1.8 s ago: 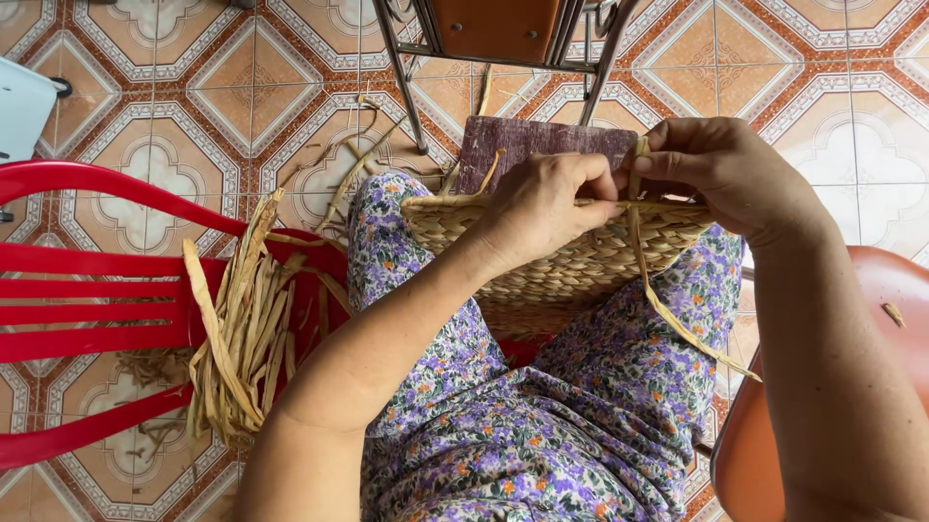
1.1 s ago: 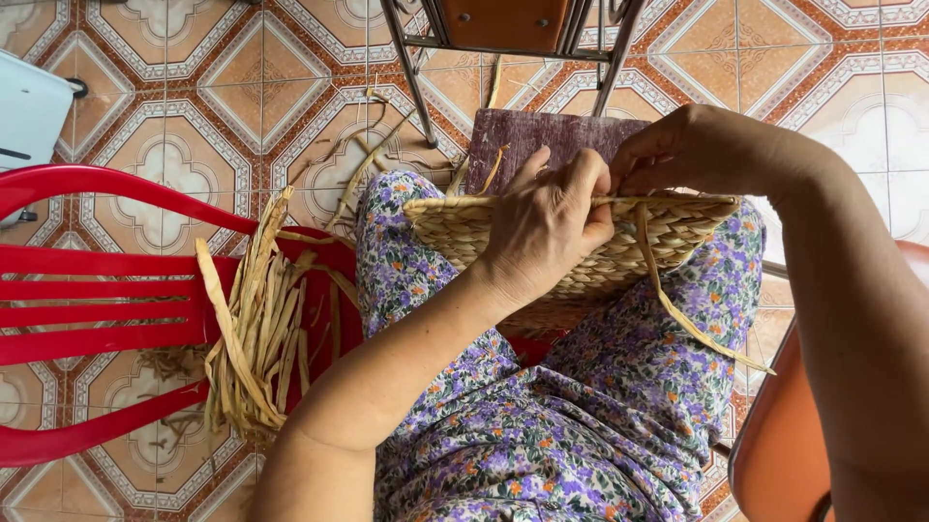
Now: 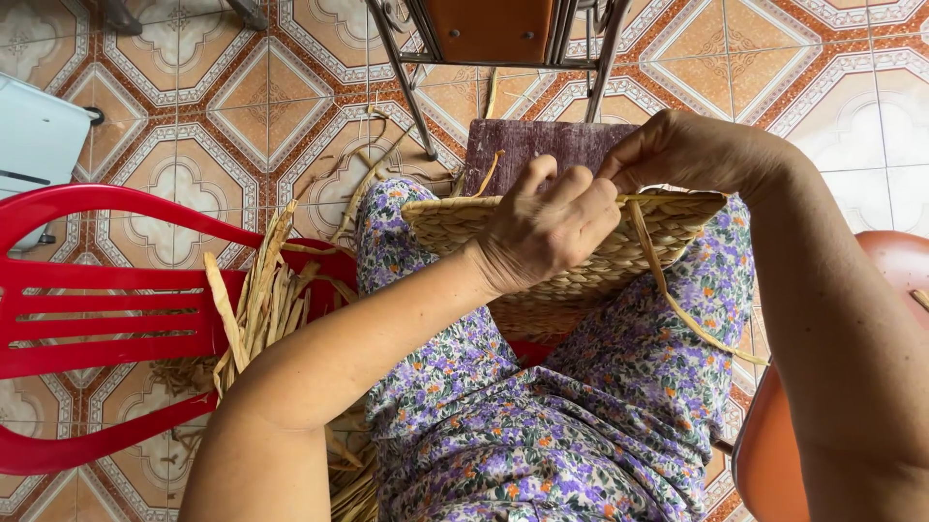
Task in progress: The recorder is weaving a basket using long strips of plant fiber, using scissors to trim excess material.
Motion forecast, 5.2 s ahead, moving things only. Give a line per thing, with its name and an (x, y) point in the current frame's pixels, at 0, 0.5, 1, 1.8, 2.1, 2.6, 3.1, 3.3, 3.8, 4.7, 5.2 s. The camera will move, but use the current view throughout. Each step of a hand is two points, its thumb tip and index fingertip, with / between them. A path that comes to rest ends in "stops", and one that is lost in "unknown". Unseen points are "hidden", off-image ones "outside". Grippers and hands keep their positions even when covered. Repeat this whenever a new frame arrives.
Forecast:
long dried fiber strip: (666, 294) (697, 248) (646, 238) (705, 86) (728, 30) (699, 55) (666, 61) (678, 47) (664, 91) (665, 381) (784, 289)
left hand: (609, 213)/(605, 217) (612, 212)/(595, 208) (607, 211)/(608, 201) (622, 187)/(609, 195) (625, 182)/(603, 187) (624, 211)/(609, 190) (628, 188)/(617, 180) (627, 180)/(615, 177) (629, 183)/(613, 178) (624, 184)/(603, 195) (616, 213)/(625, 193)
right hand: (611, 187)/(601, 190) (664, 230)/(682, 216) (657, 267)/(660, 244) unknown

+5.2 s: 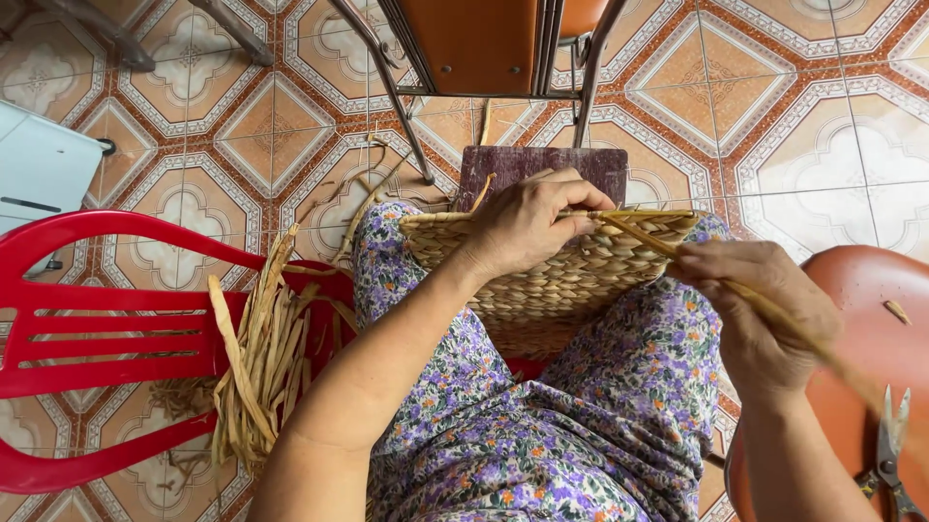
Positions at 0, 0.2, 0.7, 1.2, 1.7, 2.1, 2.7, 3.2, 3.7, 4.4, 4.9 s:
long dried fiber strip: (748, 296) (649, 174) (688, 90) (685, 92) (656, 97) (653, 96) (655, 109) (594, 338) (729, 307) (625, 97) (669, 112)
left hand: (595, 229)/(604, 210) (604, 227)/(606, 216) (610, 206)/(600, 219) (625, 223)/(608, 212) (620, 227)/(601, 186) (617, 229)/(601, 190) (611, 199)/(603, 208) (614, 201)/(599, 215) (601, 226)/(598, 218) (613, 203)/(605, 214) (613, 232)/(599, 217)
right hand: (711, 263)/(697, 255) (675, 130)/(665, 129) (703, 63)/(698, 49) (676, 123)/(660, 130) (642, 153)/(626, 153) (632, 185)/(616, 174) (626, 235)/(632, 220) (661, 322)/(633, 303) (701, 298)/(693, 288) (643, 66)/(629, 48) (670, 123)/(653, 130)

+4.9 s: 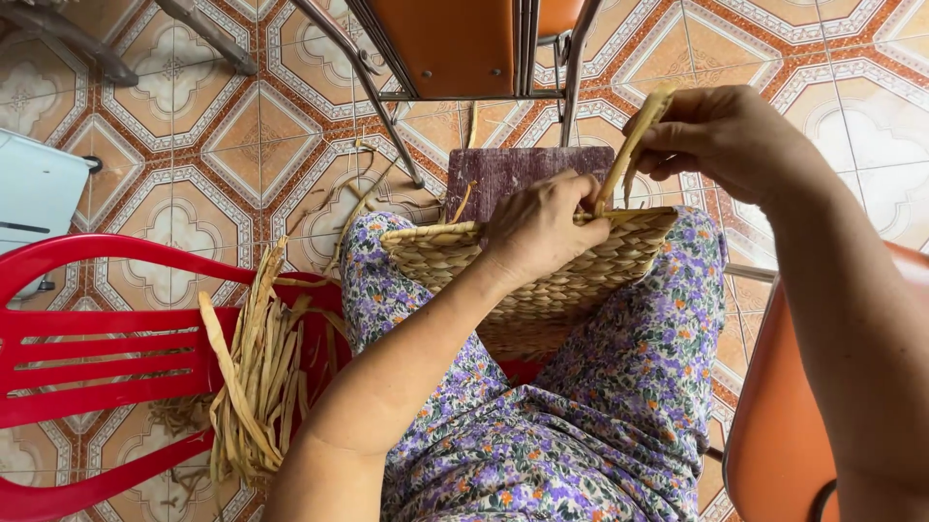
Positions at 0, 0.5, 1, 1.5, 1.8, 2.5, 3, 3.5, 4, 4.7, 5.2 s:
long dried fiber strip: (653, 104) (626, 112) (618, 138) (647, 315) (665, 285) (611, 95) (675, 101) (674, 111) (637, 135) (628, 303) (738, 269)
left hand: (602, 227)/(588, 213) (597, 227)/(581, 195) (616, 201)/(594, 213) (610, 208)/(587, 206) (607, 206)/(588, 202) (615, 224)/(609, 225) (619, 225)/(606, 214) (619, 223)/(603, 201) (615, 207)/(604, 208) (614, 198)/(596, 215) (605, 225)/(601, 221)
right hand: (655, 115)/(639, 123) (626, 152)/(617, 157) (639, 234)/(642, 205) (725, 344)/(710, 325) (635, 268)/(629, 243) (622, 110)/(621, 93) (684, 89)/(676, 91) (665, 113)/(650, 121) (642, 165)/(632, 170) (659, 352)/(645, 335) (695, 257)/(686, 244)

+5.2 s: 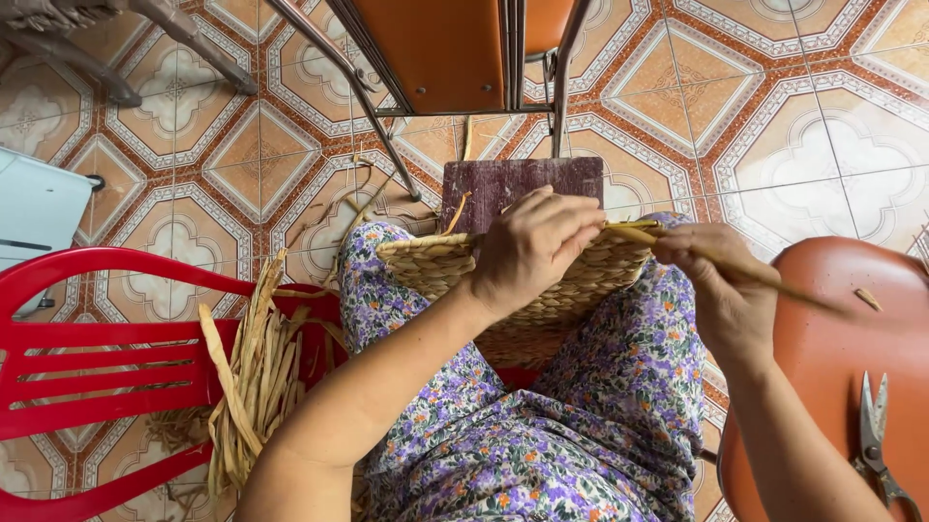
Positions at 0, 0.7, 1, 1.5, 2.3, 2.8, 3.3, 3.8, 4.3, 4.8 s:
long dried fiber strip: (726, 267) (634, 116) (618, 206) (670, 104) (637, 135) (621, 156) (630, 172) (658, 309) (708, 290) (640, 95)
left hand: (597, 228)/(593, 223) (616, 217)/(605, 223) (615, 212)/(605, 224) (615, 208)/(604, 217) (613, 223)/(595, 196) (615, 227)/(597, 198) (618, 203)/(601, 218) (620, 204)/(597, 214) (617, 228)/(621, 217) (624, 189)/(612, 205)
right hand: (685, 257)/(675, 244) (669, 131)/(654, 93) (639, 191)/(620, 184) (657, 120)/(644, 109) (639, 149)/(629, 155) (626, 181)/(618, 183) (631, 245)/(634, 220) (689, 282)/(678, 258) (671, 266)/(659, 244) (643, 85)/(654, 20)

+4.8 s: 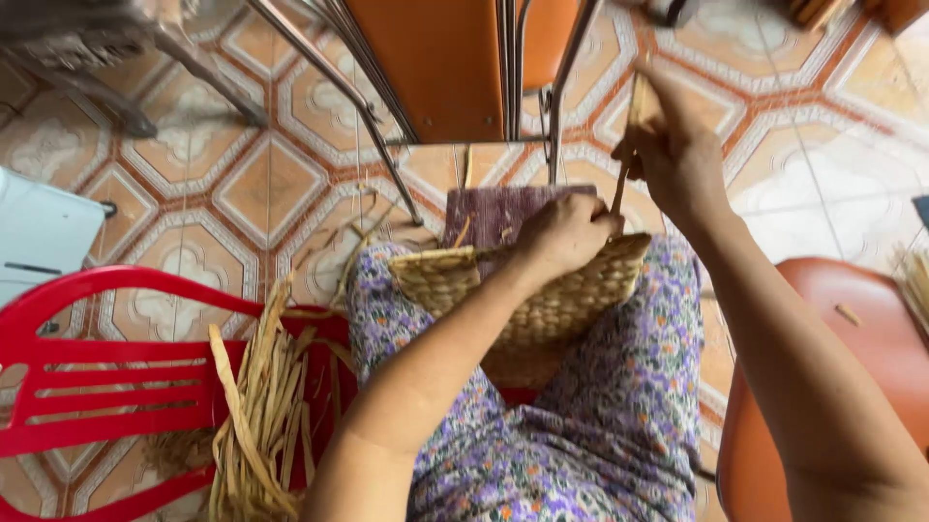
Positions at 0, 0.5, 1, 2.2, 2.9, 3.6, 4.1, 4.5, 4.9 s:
long dried fiber strip: (629, 142) (652, 189) (665, 195) (636, 199) (717, 258) (660, 178) (628, 231) (651, 203) (656, 191)
left hand: (617, 225)/(607, 240) (625, 253)/(608, 252) (630, 251)/(609, 245) (615, 228)/(607, 242) (616, 232)/(606, 236) (626, 248)/(617, 259) (618, 237)/(611, 244) (620, 240)/(608, 236) (636, 251)/(610, 241)
right hand: (631, 134)/(639, 79) (658, 182)/(639, 185) (662, 189)/(647, 186) (621, 260)/(628, 253) (667, 275)/(654, 260) (653, 199)/(654, 189) (640, 232)/(631, 219) (659, 190)/(652, 182) (666, 179)/(652, 176)

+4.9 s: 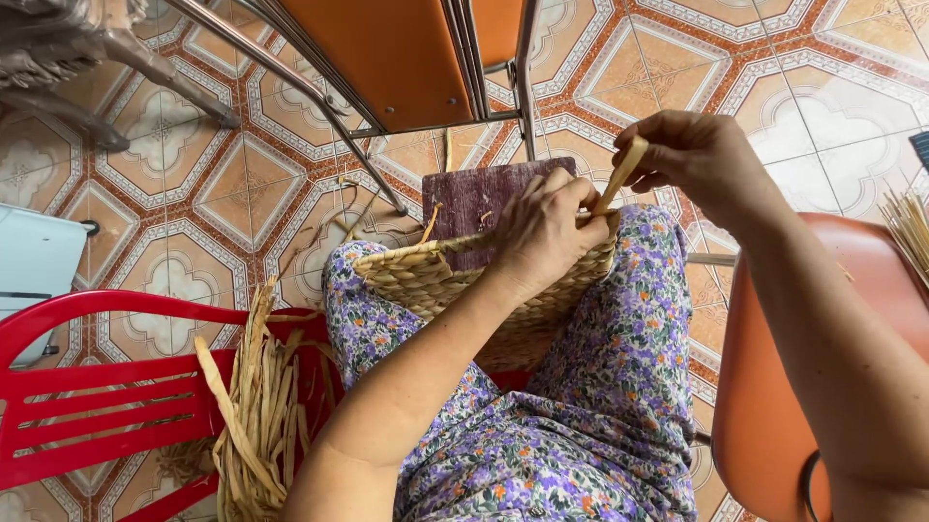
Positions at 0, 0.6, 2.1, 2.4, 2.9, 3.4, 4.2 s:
long dried fiber strip: (629, 157) (610, 172) (608, 191) (619, 259) (630, 256) (629, 160) (627, 181)
left hand: (614, 222)/(586, 215) (599, 224)/(585, 200) (604, 202)/(588, 215) (602, 202)/(581, 210) (594, 220)/(592, 210) (620, 216)/(597, 222) (594, 225)/(578, 200)
right hand: (637, 142)/(623, 141) (610, 172)/(601, 168) (592, 230)/(610, 223) (645, 293)/(653, 298) (615, 263)/(614, 250) (636, 141)/(648, 113) (609, 186)/(599, 183)

